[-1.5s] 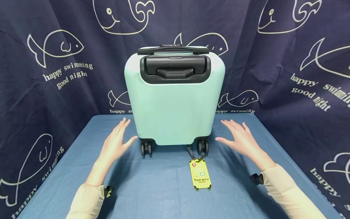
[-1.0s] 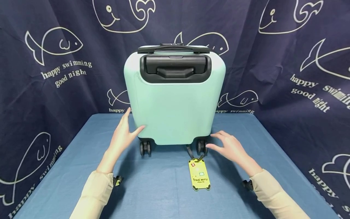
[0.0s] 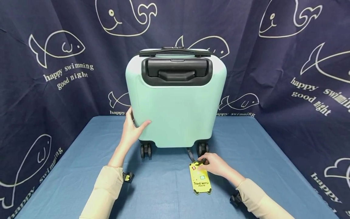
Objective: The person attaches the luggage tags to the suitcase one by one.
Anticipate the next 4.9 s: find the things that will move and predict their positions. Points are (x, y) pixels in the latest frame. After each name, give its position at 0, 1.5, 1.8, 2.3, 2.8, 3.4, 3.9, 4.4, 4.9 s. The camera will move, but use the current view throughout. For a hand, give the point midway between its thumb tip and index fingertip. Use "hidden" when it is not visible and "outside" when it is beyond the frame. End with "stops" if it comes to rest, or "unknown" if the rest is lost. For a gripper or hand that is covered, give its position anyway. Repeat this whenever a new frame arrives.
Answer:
yellow luggage tag with black strap: (200, 178) (200, 180) (200, 180) (201, 179) (204, 179) (210, 170) (210, 161) (217, 149) (218, 131)
right hand: (201, 165) (200, 165) (200, 165) (202, 164) (205, 164) (210, 154) (213, 147) (220, 133) (223, 114)

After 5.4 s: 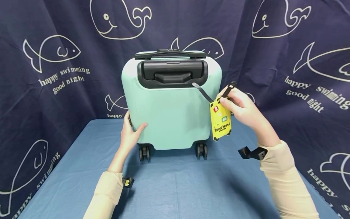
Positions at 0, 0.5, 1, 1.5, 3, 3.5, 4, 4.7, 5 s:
yellow luggage tag with black strap: (220, 119) (219, 104) (214, 92) (209, 78) (195, 68) (189, 68) stops
right hand: (223, 101) (222, 83) (215, 71) (207, 59) (193, 51) (191, 51) (188, 49) (187, 52) (188, 53)

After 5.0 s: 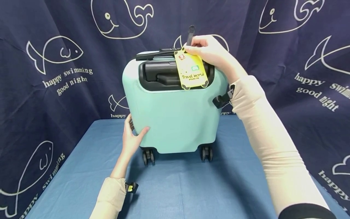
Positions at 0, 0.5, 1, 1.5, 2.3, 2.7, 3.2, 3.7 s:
left hand: (142, 120) (137, 118) (133, 110) (130, 100) (125, 83) (123, 72) (130, 57) (142, 46)

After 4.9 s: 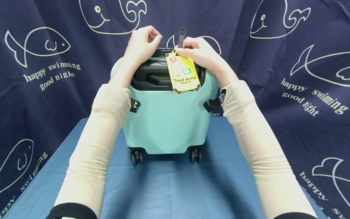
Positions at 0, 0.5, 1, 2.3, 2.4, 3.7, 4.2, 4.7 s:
yellow luggage tag with black strap: (183, 72) (181, 72) (181, 73) (182, 70) (182, 70) (180, 68) stops
left hand: (163, 36) (164, 43) (160, 42) (166, 40) (165, 40) (170, 42) stops
right hand: (183, 53) (182, 53) (182, 53) (179, 50) (179, 50) (183, 46) (182, 44) (184, 36)

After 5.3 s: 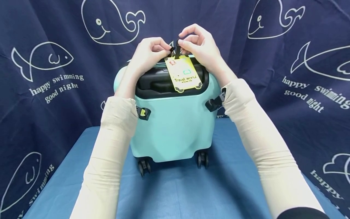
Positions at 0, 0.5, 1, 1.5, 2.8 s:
right hand: (183, 39) (181, 42) (179, 43) (178, 46) (178, 46)

